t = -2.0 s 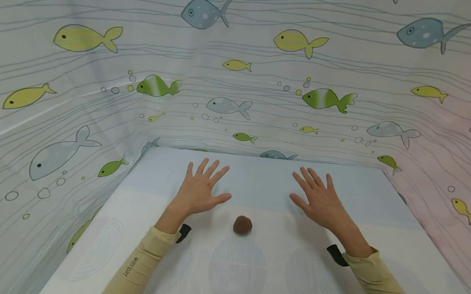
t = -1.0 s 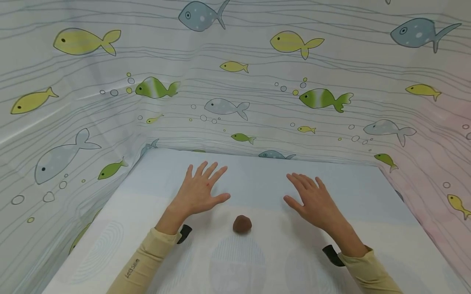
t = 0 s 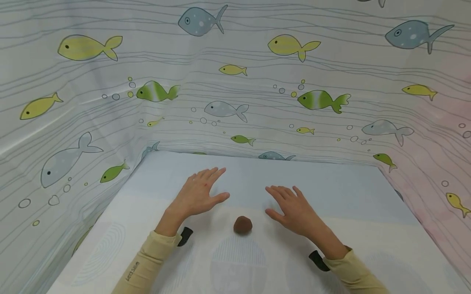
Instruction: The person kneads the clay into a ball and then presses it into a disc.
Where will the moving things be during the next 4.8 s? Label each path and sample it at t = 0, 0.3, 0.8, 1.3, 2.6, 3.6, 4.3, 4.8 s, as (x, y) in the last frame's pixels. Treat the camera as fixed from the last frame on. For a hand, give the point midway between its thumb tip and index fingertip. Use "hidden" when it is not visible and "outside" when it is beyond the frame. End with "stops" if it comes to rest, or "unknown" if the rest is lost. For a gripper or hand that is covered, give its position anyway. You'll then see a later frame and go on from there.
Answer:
brown clay ball: (243, 225) (243, 225) (243, 225) (241, 225) (252, 208) (245, 197) (242, 193) (241, 192)
left hand: (222, 182) (222, 182) (222, 181) (223, 181) (227, 179) (240, 171) stops
right hand: (263, 201) (254, 206) (241, 218) (236, 226) (247, 210) (239, 199) (235, 196) (236, 193)

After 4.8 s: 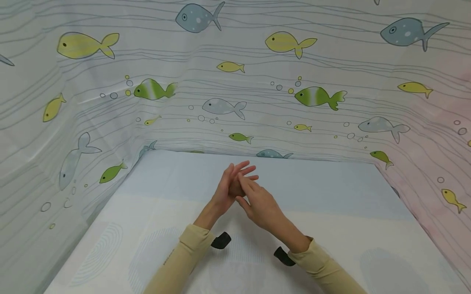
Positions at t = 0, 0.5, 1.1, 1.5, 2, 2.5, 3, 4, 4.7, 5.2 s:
brown clay ball: (238, 188) (239, 187) (249, 189) (255, 191) (261, 186) (265, 184) (262, 188) (244, 187) (249, 188) (253, 190)
left hand: (238, 164) (241, 165) (249, 167) (251, 171) (255, 175) (260, 172) (259, 164) (239, 150) (243, 163) (249, 168)
right hand: (233, 189) (234, 185) (244, 172) (256, 162) (258, 162) (264, 162) (260, 165) (247, 181) (251, 172) (256, 165)

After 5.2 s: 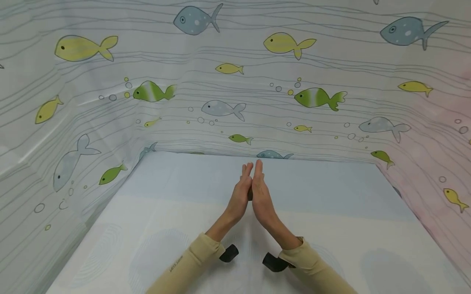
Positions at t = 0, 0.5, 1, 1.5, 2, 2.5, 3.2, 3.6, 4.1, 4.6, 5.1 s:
left hand: (247, 170) (253, 173) (254, 169) (248, 160) (241, 157) (239, 160) (245, 169) (249, 176) (256, 183) (254, 183) (248, 172)
right hand: (254, 168) (253, 168) (256, 168) (247, 179) (248, 186) (249, 186) (252, 176) (258, 169) (265, 166) (259, 172) (246, 180)

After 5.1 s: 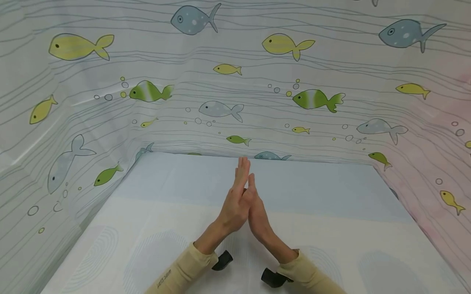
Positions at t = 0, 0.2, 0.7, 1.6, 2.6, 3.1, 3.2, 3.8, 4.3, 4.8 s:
left hand: (246, 174) (243, 168) (238, 159) (236, 164) unknown
right hand: (243, 181) (244, 185) (245, 190) (247, 190) (258, 168) (256, 171) (256, 173) (248, 180) (244, 187) (244, 188)

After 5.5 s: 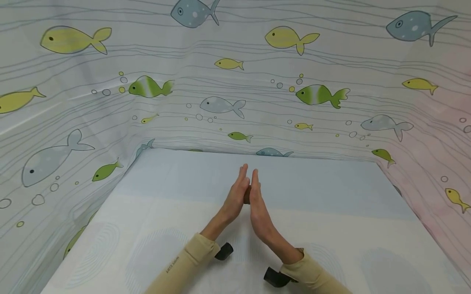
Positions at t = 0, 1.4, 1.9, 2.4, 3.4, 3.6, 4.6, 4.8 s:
brown clay ball: (247, 194) (259, 187) (255, 190) (251, 193) (246, 191) (248, 190) (254, 187) (254, 187)
left hand: (243, 171) (253, 176) (249, 167) (245, 161) (242, 164) (244, 167) (246, 176) (246, 176)
right hand: (250, 179) (254, 178) (250, 177) (250, 177) (247, 178) (249, 176) (257, 159) (253, 161)

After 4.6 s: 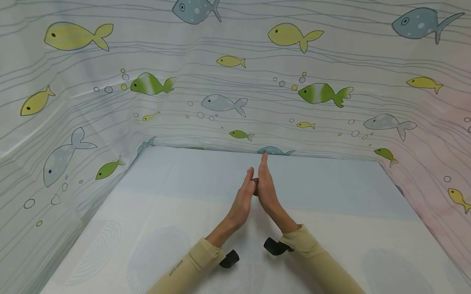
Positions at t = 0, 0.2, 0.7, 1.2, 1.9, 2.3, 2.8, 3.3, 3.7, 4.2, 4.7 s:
left hand: (248, 175) (248, 175) (248, 168) (241, 156) (242, 161) (246, 166) (249, 171) (251, 172) (249, 163) (244, 154) (243, 158)
right hand: (259, 158) (255, 160) (254, 169) (248, 178) (248, 175) (252, 170) (257, 166) (258, 165) (254, 169) (251, 177) (250, 177)

